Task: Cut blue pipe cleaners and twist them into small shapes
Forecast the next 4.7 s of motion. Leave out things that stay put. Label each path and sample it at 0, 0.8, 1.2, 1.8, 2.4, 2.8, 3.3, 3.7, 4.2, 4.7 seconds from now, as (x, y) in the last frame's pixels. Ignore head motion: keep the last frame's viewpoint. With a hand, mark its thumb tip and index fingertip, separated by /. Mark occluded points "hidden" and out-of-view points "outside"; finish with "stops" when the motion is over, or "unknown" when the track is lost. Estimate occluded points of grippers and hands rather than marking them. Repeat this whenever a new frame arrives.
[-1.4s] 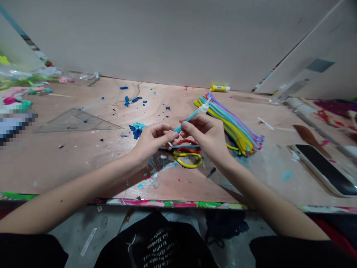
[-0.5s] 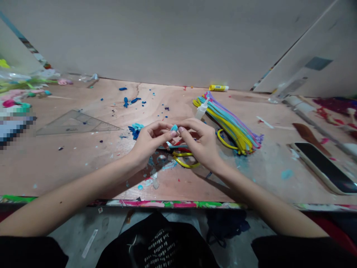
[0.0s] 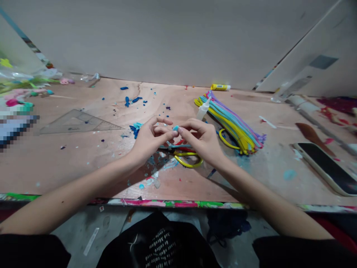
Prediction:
light blue pipe cleaner: (176, 129) (172, 131) (169, 126) (170, 131) (172, 132) (171, 130) (170, 130) (175, 134) (174, 137) (171, 132)
left hand: (182, 132)/(171, 126) (178, 129)/(173, 129) (173, 125)/(166, 122) (172, 126)/(167, 125) (174, 127)/(167, 126) (172, 125)/(165, 124) (172, 128)/(168, 125) (176, 131)/(172, 127) (179, 135)/(171, 130) (176, 130)/(171, 126)
right hand: (177, 129)/(175, 133) (174, 129)/(175, 137) (173, 134)/(170, 133) (174, 135)/(169, 133) (171, 140)/(172, 132) (174, 138)/(173, 130) (170, 134)/(173, 139) (173, 129)/(170, 140) (174, 138)/(169, 144) (170, 136)/(173, 141)

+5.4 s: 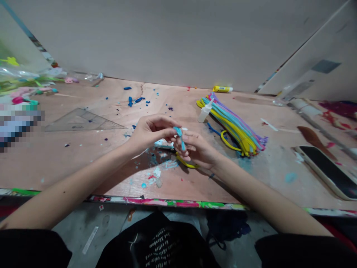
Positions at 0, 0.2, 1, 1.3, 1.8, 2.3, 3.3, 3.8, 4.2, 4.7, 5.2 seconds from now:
light blue pipe cleaner: (180, 137) (181, 139) (184, 137) (184, 140) (185, 138) (184, 139) (184, 142) (180, 141) (180, 140) (179, 136) (186, 149)
left hand: (181, 132)/(179, 127) (183, 134)/(176, 131) (181, 133)/(181, 127) (184, 133)/(177, 131) (183, 134)/(176, 132) (182, 131)/(173, 131) (179, 140)/(178, 138) (179, 145)/(174, 142) (180, 143)/(175, 140) (179, 139)/(174, 137) (179, 149)/(177, 150)
right hand: (180, 137)/(177, 143) (181, 139)/(184, 150) (186, 137)/(186, 148) (186, 138)/(186, 152) (187, 137)/(186, 148) (185, 137)/(184, 146) (182, 139)/(183, 146) (180, 146)/(182, 148) (181, 142)/(182, 145) (181, 138)/(184, 143) (186, 146)/(185, 155)

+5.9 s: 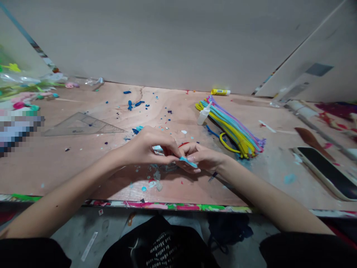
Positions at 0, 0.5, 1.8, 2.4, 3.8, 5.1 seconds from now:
light blue pipe cleaner: (187, 162) (180, 150) (179, 140) (178, 143) (174, 137) (172, 127)
scissors with yellow and red handles: (184, 147) (184, 147) (184, 147) (184, 147) (184, 147) (184, 154)
left hand: (180, 160)/(181, 162) (176, 151)/(174, 152) (179, 143)/(181, 138) (180, 145)/(176, 142) (178, 138)/(173, 141) (172, 130)/(169, 131)
right hand: (188, 162)/(183, 163) (182, 155)/(185, 154) (180, 148)/(186, 147) (181, 149)/(182, 150) (177, 142)/(179, 142) (181, 147)/(185, 146)

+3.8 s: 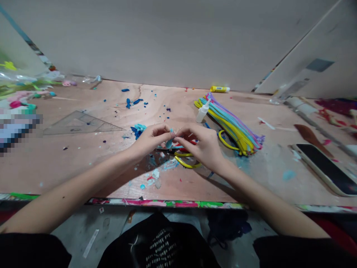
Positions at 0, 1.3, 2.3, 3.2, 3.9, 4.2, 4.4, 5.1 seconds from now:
light blue pipe cleaner: (172, 135) (170, 125) (157, 116) (163, 124) (162, 118) stops
scissors with yellow and red handles: (181, 154) (182, 152) (183, 122) (180, 134) stops
light blue pipe cleaner: (170, 148) (170, 148) (191, 124) (184, 135) (189, 132) (186, 133) (186, 133) (188, 135)
left hand: (176, 136)/(171, 139) (171, 128)/(167, 129) (156, 119)/(155, 119) (163, 126)/(164, 127) (160, 120)/(157, 117) (163, 121)/(160, 119) (164, 122)/(162, 120) (167, 122)/(162, 121)
right hand: (175, 139)/(177, 140) (179, 144)/(183, 143) (180, 135)/(183, 125) (176, 141)/(184, 137) (173, 143)/(182, 130) (170, 146)/(178, 131) (170, 146)/(179, 132) (175, 135)/(187, 139)

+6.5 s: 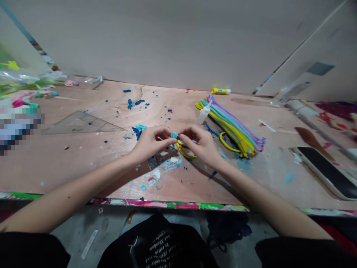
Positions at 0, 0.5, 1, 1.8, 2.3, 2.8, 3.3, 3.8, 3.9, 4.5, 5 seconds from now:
light blue pipe cleaner: (174, 136) (177, 136) (177, 139) (178, 139) (175, 146) (174, 147) (175, 142) (176, 140) (176, 139) (177, 136) (177, 135)
right hand: (179, 136)/(178, 138) (179, 137)/(179, 139) (182, 139)/(180, 140) (181, 138)/(180, 139) (180, 142)/(180, 144) (180, 143)/(178, 144) (182, 137)/(180, 137) (180, 139)/(180, 138) (179, 139)/(179, 140) (176, 140)/(178, 140) (181, 138)/(180, 138)

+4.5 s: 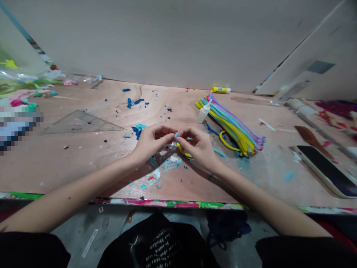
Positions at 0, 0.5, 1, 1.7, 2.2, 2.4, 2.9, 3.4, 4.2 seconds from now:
left hand: (176, 135)/(176, 133) (179, 139)/(177, 134) (180, 140)/(177, 136) (179, 138)/(175, 134) (180, 141)/(176, 136) stops
right hand: (176, 139)/(177, 139) (180, 137)/(179, 137) (181, 140)/(180, 140) stops

